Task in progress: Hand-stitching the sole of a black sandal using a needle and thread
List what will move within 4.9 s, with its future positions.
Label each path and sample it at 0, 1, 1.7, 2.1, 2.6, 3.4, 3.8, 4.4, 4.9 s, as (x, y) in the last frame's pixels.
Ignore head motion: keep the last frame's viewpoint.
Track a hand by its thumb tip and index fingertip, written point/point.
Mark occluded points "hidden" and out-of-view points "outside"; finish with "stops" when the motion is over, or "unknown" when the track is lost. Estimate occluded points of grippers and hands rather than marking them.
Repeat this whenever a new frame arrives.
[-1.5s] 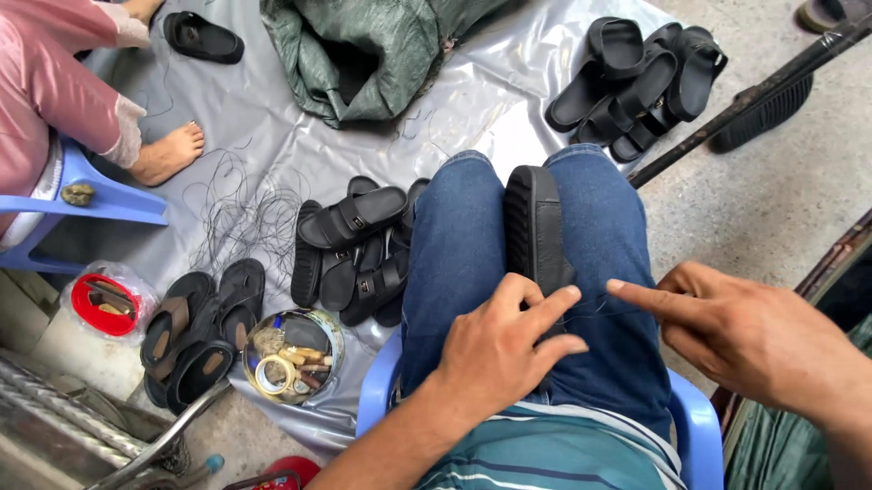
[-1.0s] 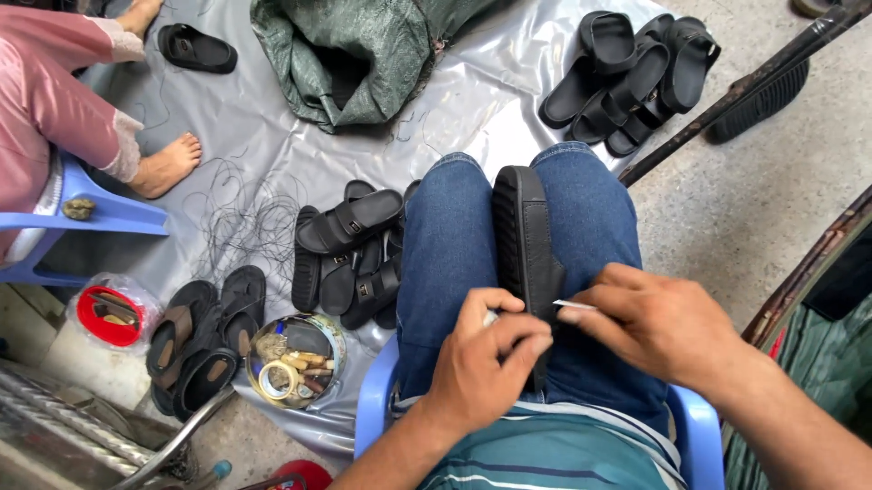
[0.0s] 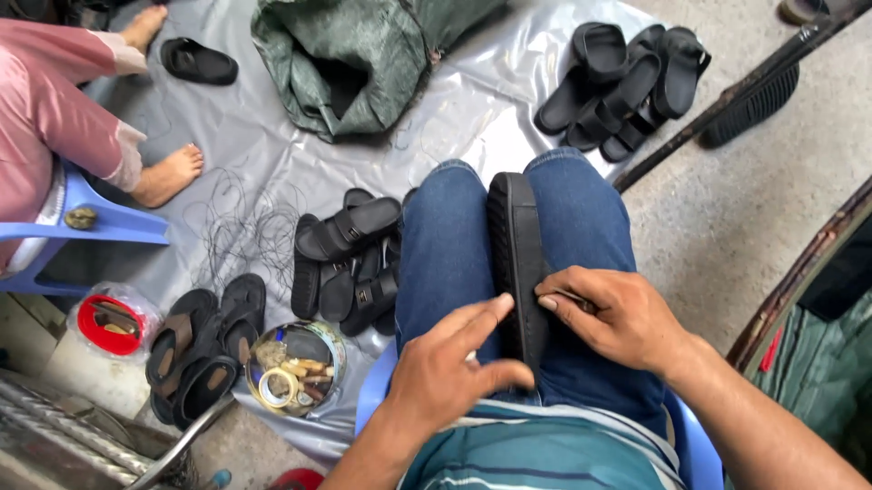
black slide sandal: (518, 276) (519, 278) (516, 273) (522, 271) (519, 268) (521, 255) (525, 265) stops
stitching awl needle: (572, 298) (533, 305) (526, 307) (521, 301) (515, 298) (578, 299) (559, 305) (559, 289) (581, 300)
black stitching thread: hidden hidden hidden (503, 323) (507, 303) (552, 298) hidden hidden hidden
left hand: (520, 371)/(512, 307) (529, 341)/(511, 311) (521, 341)/(514, 316) (477, 340)/(482, 334) (499, 321)/(498, 295) (544, 303)/(548, 296) (534, 340)/(536, 331) (459, 329)/(473, 351) (493, 311)/(514, 275)
right hand: (550, 302)/(542, 295) (578, 316)/(534, 299) (557, 317)/(529, 304) (561, 319)/(540, 300) (553, 318)/(532, 294) (574, 313)/(562, 288) (574, 325)/(580, 323) (554, 291)/(555, 287) (558, 295)/(566, 297)

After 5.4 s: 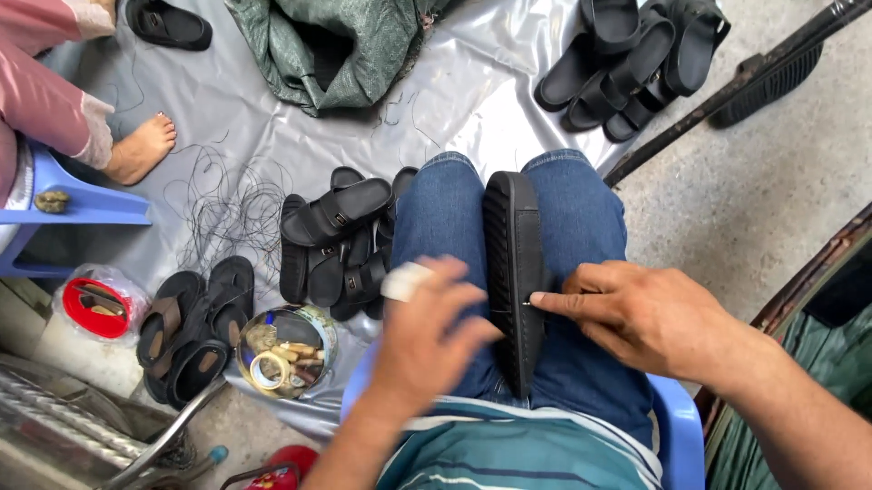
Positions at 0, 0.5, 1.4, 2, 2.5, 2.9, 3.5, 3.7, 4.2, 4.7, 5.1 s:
stitching awl needle: (529, 304) (522, 302) (511, 300) (523, 301) (534, 302) (523, 300) (508, 297) (510, 301) (541, 304) (575, 308) hidden
black stitching thread: hidden hidden (491, 320) hidden hidden hidden hidden (510, 310) (582, 287) hidden hidden
left hand: (480, 320)/(468, 288) (524, 339)/(510, 310) (451, 344)/(459, 346) (470, 329)/(531, 284) (507, 339)/(494, 311) (517, 338)/(505, 327) (486, 311)/(465, 293) (500, 321)/(490, 303) (524, 323)/(533, 279) (525, 320)/(528, 317) (515, 347)/(520, 338)
right hand: (581, 320)/(531, 297) (574, 326)/(533, 297) (553, 319)/(533, 294) (575, 331)/(535, 284) (578, 325)/(538, 296) (564, 326)/(535, 299) (543, 316)/(532, 292) (550, 322)/(533, 295) (655, 318)/(605, 266) (571, 321)/(582, 328) (661, 291)/(657, 285)

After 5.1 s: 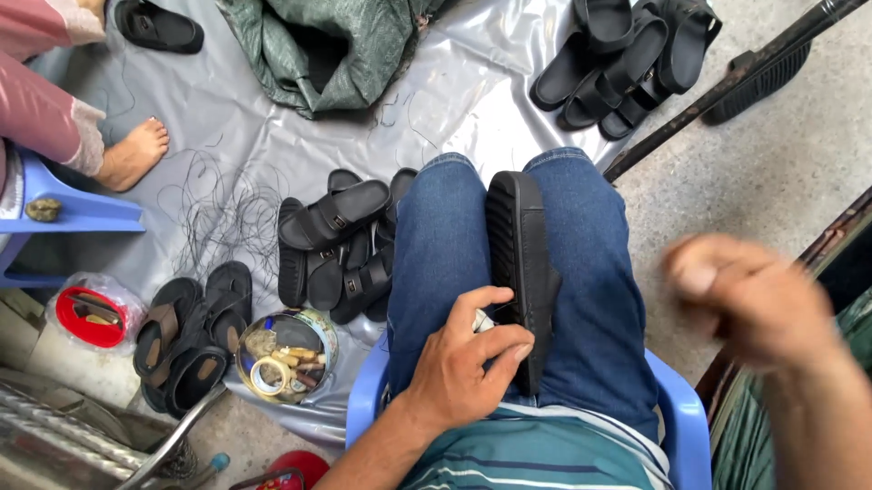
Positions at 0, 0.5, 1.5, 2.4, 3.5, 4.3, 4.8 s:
stitching awl needle: hidden hidden (526, 299) (526, 297) hidden (508, 294) (507, 293)
left hand: (521, 349)/(525, 341) (462, 390)/(473, 404) (512, 338)/(496, 304) (518, 335)/(511, 312) (506, 346)/(511, 340) (516, 342)/(517, 334) (481, 350)/(488, 348)
right hand: (663, 290)/(660, 285) (548, 301)/(541, 293) (573, 314)/(528, 291) (561, 320)/(528, 297) (571, 322)/(534, 292) (544, 308)/(538, 293) (547, 313)/(534, 293)

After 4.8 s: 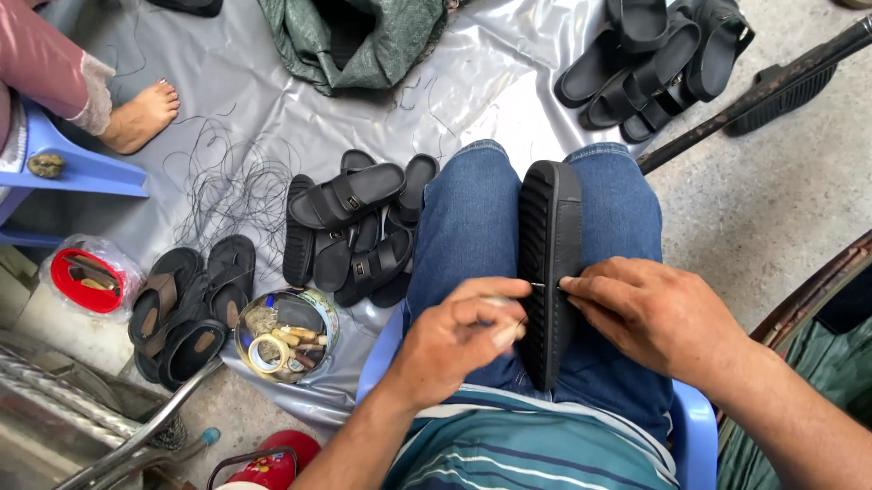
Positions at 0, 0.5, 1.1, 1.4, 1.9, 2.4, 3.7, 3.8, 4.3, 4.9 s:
stitching awl needle: (538, 284) (538, 284) (560, 294) (572, 300) (592, 309) hidden (587, 288) (570, 283) stops
black stitching thread: hidden hidden (593, 285) (592, 280) (572, 318) hidden (483, 288) (534, 286) hidden hidden
left hand: (515, 340)/(521, 339) (528, 315)/(544, 274) (576, 307)/(579, 281) (576, 298)/(581, 290) (561, 327)/(561, 317) (527, 323)/(534, 285) (432, 266)/(420, 244) (518, 296)/(508, 272) (556, 314)/(543, 287) (552, 323)/(549, 298)
right hand: (580, 308)/(567, 287) (584, 313)/(562, 285) (658, 320)/(609, 266) (649, 311)/(608, 249) (589, 309)/(579, 284) (716, 252)/(728, 208) (636, 309)/(590, 282) (619, 304)/(573, 279) (612, 302)/(566, 273) (597, 298)/(569, 284)

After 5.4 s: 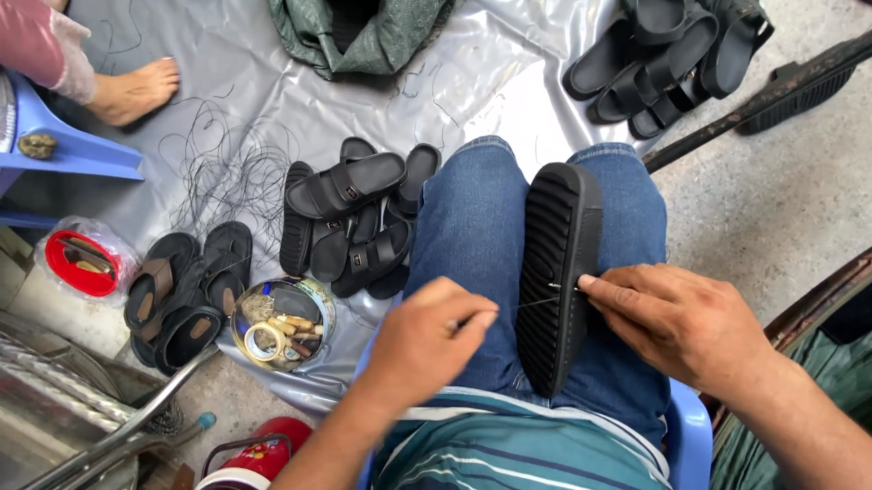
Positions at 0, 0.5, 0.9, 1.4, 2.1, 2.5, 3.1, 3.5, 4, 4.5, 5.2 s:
black slide sandal: (559, 276) (555, 278) (551, 280) (554, 283) (559, 274) (557, 284) (556, 302) (552, 297) (549, 289) stops
stitching awl needle: (556, 286) (549, 283) (542, 283) (578, 292) (633, 305) (588, 316) (624, 321) (606, 286) (622, 319) (561, 286) (553, 285)
black stitching thread: (531, 304) hidden hidden hidden (590, 293) hidden hidden hidden hidden hidden hidden
left hand: (493, 326)/(500, 315) (479, 319)/(486, 313) (523, 351)/(530, 354) (530, 312)/(569, 273) (576, 297)/(581, 288) (558, 334)/(563, 324) (505, 334)/(516, 303) (510, 382)/(527, 314) (459, 297)/(484, 289) (551, 332)/(538, 286) (549, 324)/(543, 293)
right hand: (601, 311)/(581, 283) (595, 310)/(571, 280) (587, 310)/(566, 279) (593, 316)/(567, 281) (605, 320)/(595, 289) (586, 340)/(586, 341) (613, 327)/(608, 316) (575, 287)/(567, 275) (600, 334)/(580, 297) (613, 308)/(565, 280) (599, 325)/(567, 277)

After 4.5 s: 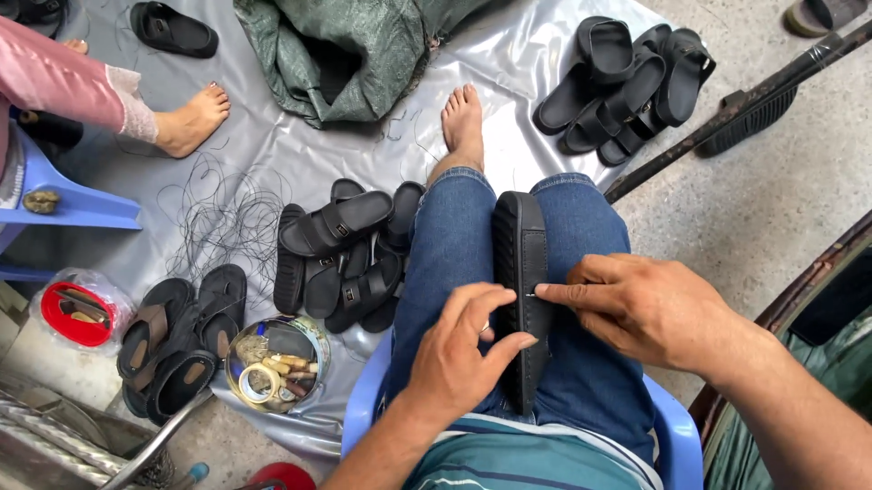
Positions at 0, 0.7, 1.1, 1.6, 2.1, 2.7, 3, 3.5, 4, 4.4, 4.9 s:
stitching awl needle: (533, 295) (526, 295) (522, 295) (517, 292) (540, 301) (572, 312) (589, 319) (590, 304) (590, 291) (600, 285) (567, 291)
black stitching thread: hidden hidden hidden hidden hidden (566, 295) (545, 303) (552, 317) (519, 311) (495, 306) (464, 300)
left hand: (526, 339)/(510, 296) (524, 332)/(515, 302) (517, 335)/(510, 305) (464, 335)/(476, 338) (498, 317)/(537, 279) (546, 307)/(549, 297) (538, 297)/(539, 295) (521, 355)/(524, 349) (490, 359)/(509, 373) (522, 343)/(515, 285) (384, 274)/(382, 261)
right hand: (581, 313)/(535, 289) (570, 330)/(538, 287) (556, 312)/(528, 290) (562, 308)/(540, 286) (568, 319)/(539, 287) (629, 324)/(580, 277) (564, 320)/(554, 320) (618, 314)/(613, 318) (561, 289)/(555, 279) (564, 280)/(550, 267) (612, 315)/(570, 281)

